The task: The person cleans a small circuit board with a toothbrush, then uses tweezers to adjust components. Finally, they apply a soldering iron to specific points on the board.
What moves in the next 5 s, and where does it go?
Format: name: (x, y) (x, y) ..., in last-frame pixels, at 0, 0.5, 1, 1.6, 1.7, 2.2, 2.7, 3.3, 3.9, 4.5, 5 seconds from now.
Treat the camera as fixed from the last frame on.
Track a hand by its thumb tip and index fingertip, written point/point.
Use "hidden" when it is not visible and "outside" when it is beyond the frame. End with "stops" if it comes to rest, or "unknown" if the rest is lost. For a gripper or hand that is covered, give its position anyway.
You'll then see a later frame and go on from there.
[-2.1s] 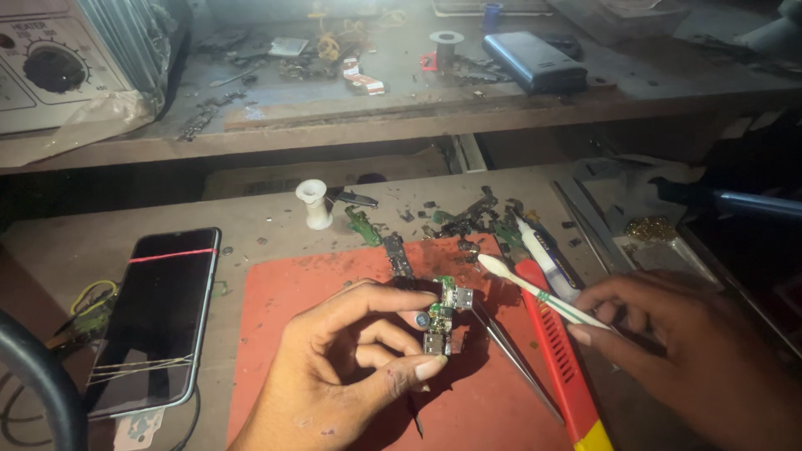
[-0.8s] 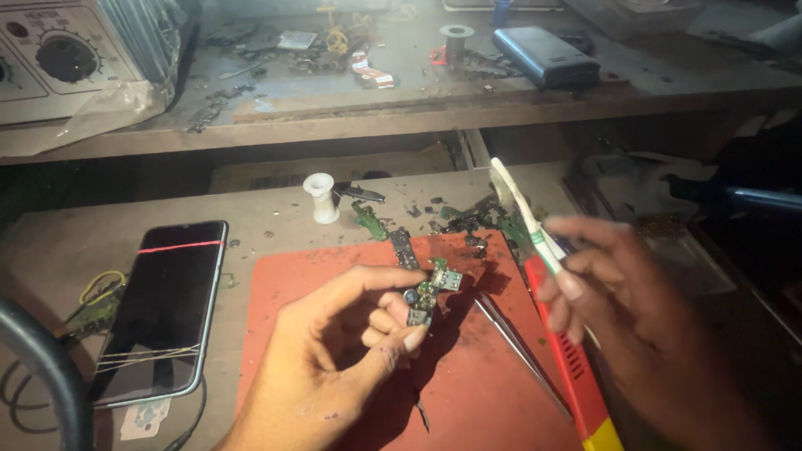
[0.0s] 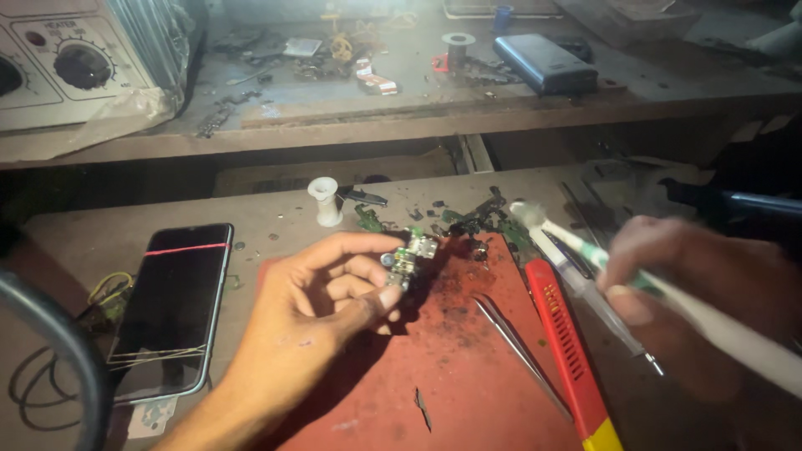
small green circuit board with metal ports: (409, 258) (437, 258) (441, 258) (447, 267) stops
white and green toothbrush: (652, 286) (568, 329) (556, 342) (562, 349) (567, 349) (583, 346) (588, 360) (590, 339) (593, 348) (552, 314) (528, 329)
left hand: (388, 301)/(399, 252) (423, 299)/(431, 252) (429, 305)/(431, 254) (435, 320)/(435, 259) (437, 322)/(436, 263) (436, 320)/(435, 263) (432, 315)/(431, 258) (434, 318)/(435, 262) (431, 317)/(431, 258) (429, 311)/(425, 254) (429, 319)/(429, 259)
right hand: (608, 292)/(611, 270) (541, 314)/(542, 299) (527, 341)/(531, 323) (541, 343)/(540, 334) (552, 345)/(548, 336) (578, 344)/(556, 333) (574, 353)/(562, 352) (580, 377)/(540, 343) (554, 354)/(555, 346) (577, 323)/(541, 290) (518, 375)/(515, 321)

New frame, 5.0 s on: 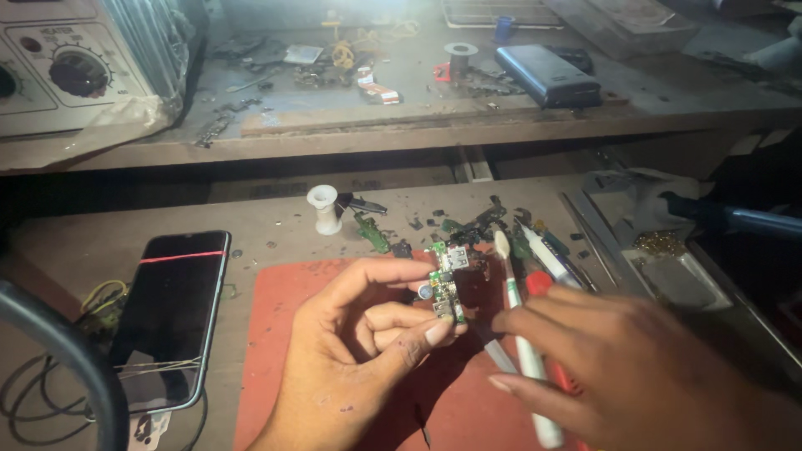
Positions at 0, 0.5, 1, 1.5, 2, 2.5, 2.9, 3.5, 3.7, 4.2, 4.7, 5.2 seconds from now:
small green circuit board with metal ports: (445, 281) (449, 284) (451, 287) (450, 290) (450, 283) (458, 266) (448, 256) (435, 289) (438, 292) (410, 273) stops
curved metal tweezers: (508, 365) (507, 360) (540, 291) (541, 257) (494, 251) (517, 234) (501, 227) (471, 256) (473, 254) (492, 230) (573, 206) (535, 251)
left hand: (429, 333)/(428, 271) (430, 336)/(430, 277) (435, 337)/(435, 280) (439, 339)/(443, 280) (424, 326)/(436, 269) (397, 297)/(405, 300) (425, 293)/(390, 270) (433, 343)/(429, 264) (427, 344)/(430, 276) (417, 329)/(408, 269) (408, 332)/(405, 272) (422, 332)/(402, 271)
right hand: (517, 388)/(512, 333) (495, 373)/(520, 344) (526, 300)/(533, 303) (544, 236)/(504, 223) (487, 267)/(479, 268) (494, 247)/(484, 252) (482, 240)/(471, 247) (470, 263)/(457, 274) (472, 266)/(459, 275) (503, 240)/(479, 197) (560, 213)/(541, 220) (512, 267)/(507, 261)

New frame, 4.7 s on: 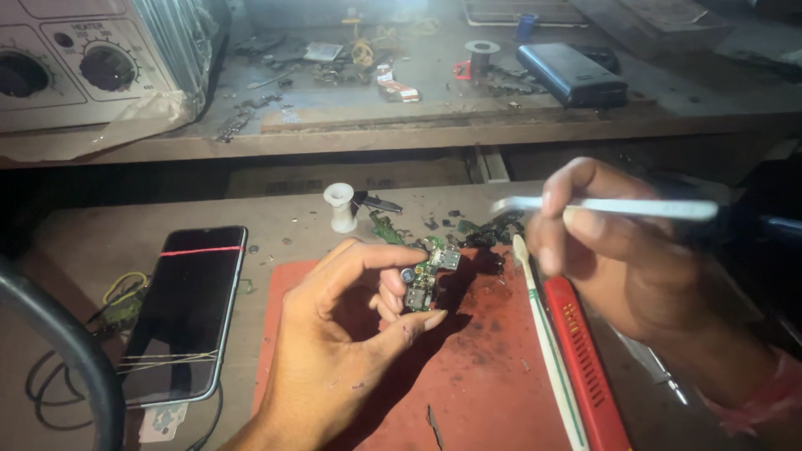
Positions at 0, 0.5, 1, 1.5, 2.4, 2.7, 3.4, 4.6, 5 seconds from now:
small green circuit board with metal ports: (426, 273) (425, 277) (431, 288) (432, 289) (431, 291) (430, 291) (438, 288) (461, 285) (454, 290)
curved metal tweezers: (605, 207) (573, 251) (550, 281) (545, 285) (546, 285) (544, 281) (591, 233) (575, 242) (565, 252)
left hand: (425, 330)/(424, 271) (439, 331)/(420, 269) (442, 343)/(422, 287) (439, 342)/(422, 287) (442, 345)/(419, 288) (441, 347)/(417, 291) (441, 341)/(427, 280) (438, 328)/(434, 279) (433, 323)/(430, 272)
right hand: (584, 214)/(563, 221) (533, 269)/(527, 262) (511, 303)/(512, 289) (507, 311)/(510, 305) (506, 302)/(502, 295) (508, 301)/(504, 291) (556, 240)/(530, 235) (504, 307)/(515, 239) (500, 317)/(507, 253)

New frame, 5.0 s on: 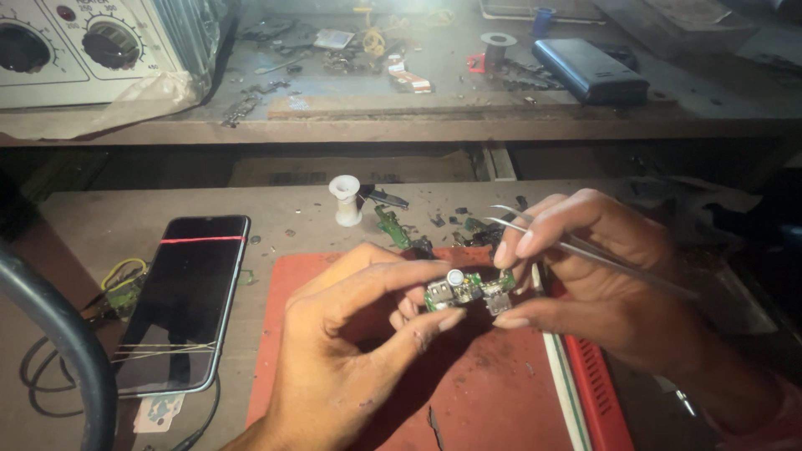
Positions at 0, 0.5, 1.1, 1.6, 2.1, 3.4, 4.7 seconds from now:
small green circuit board with metal ports: (470, 289) (460, 281) (455, 277) (455, 278) (455, 278) (450, 274) (449, 275)
curved metal tweezers: (589, 254) (632, 252) (605, 283) (604, 283) (600, 278) (601, 268) (598, 275)
left hand: (447, 322)/(446, 270) (433, 311)/(434, 262) (421, 312)/(426, 266) (427, 316)/(427, 262) (424, 306)/(427, 261) (420, 301)/(423, 259) (418, 299)/(424, 261)
right hand: (516, 318)/(527, 253) (581, 242)/(549, 213) (544, 284)/(553, 269) (540, 285)/(553, 269) (540, 281)/(544, 274) (543, 273)/(554, 256) (541, 283)/(544, 266)

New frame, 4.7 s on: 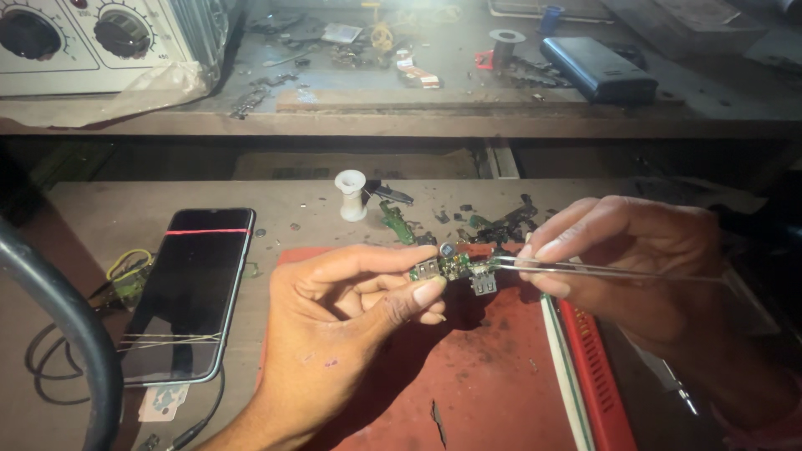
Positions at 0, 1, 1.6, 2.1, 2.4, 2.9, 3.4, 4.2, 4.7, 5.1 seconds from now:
small green circuit board with metal ports: (456, 268) (458, 272) (457, 270) (458, 265) (454, 261) (466, 259) (473, 266) (456, 250) (461, 256) (462, 258)
curved metal tweezers: (606, 271) (604, 265) (607, 272) (616, 251) (610, 254) (616, 247) (617, 246) (606, 291) (584, 296) (582, 296)
left hand: (425, 292)/(431, 254) (427, 298)/(433, 259) (427, 296)/(430, 259) (427, 295)/(431, 251) (427, 296)/(431, 248) (421, 287)/(428, 243) (427, 290)/(439, 269) (423, 285)/(431, 275) (426, 299)/(437, 284) (427, 303)/(439, 283)
right hand: (547, 279)/(552, 262) (551, 276)/(550, 265) (550, 280)/(553, 262) (558, 254)/(559, 238) (553, 255)/(548, 247) (560, 244)/(563, 247) (562, 243)/(564, 243) (541, 275)/(555, 262) (536, 290)/(540, 279) (532, 286)/(534, 276)

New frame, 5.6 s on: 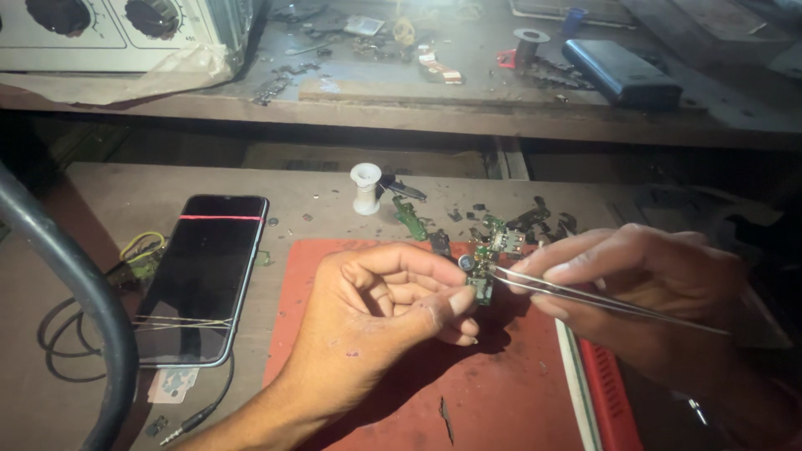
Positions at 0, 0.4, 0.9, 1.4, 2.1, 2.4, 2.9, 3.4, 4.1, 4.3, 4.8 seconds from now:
curved metal tweezers: (609, 302) (607, 304) (604, 304) (612, 304) (605, 312) (605, 310) (607, 308) (629, 302) (614, 251) (606, 257) (607, 258)
left hand: (452, 305)/(462, 285) (455, 302)/(461, 286) (454, 302)/(463, 287) (455, 302)/(462, 287) (451, 304)/(460, 287) (450, 304)/(460, 288) (451, 305)/(462, 287) (451, 306)/(462, 285) (460, 304)/(457, 279) (464, 308)/(451, 262) (464, 307)/(437, 231)
right hand: (555, 294)/(561, 278) (553, 295)/(558, 283) (555, 295)/(556, 288) (554, 296)/(560, 283) (554, 307)/(551, 296) (553, 304)/(548, 293) (555, 293)/(554, 284) (562, 283)/(571, 271) (556, 269)/(540, 234) (539, 282)/(535, 240) (544, 275)/(540, 243)

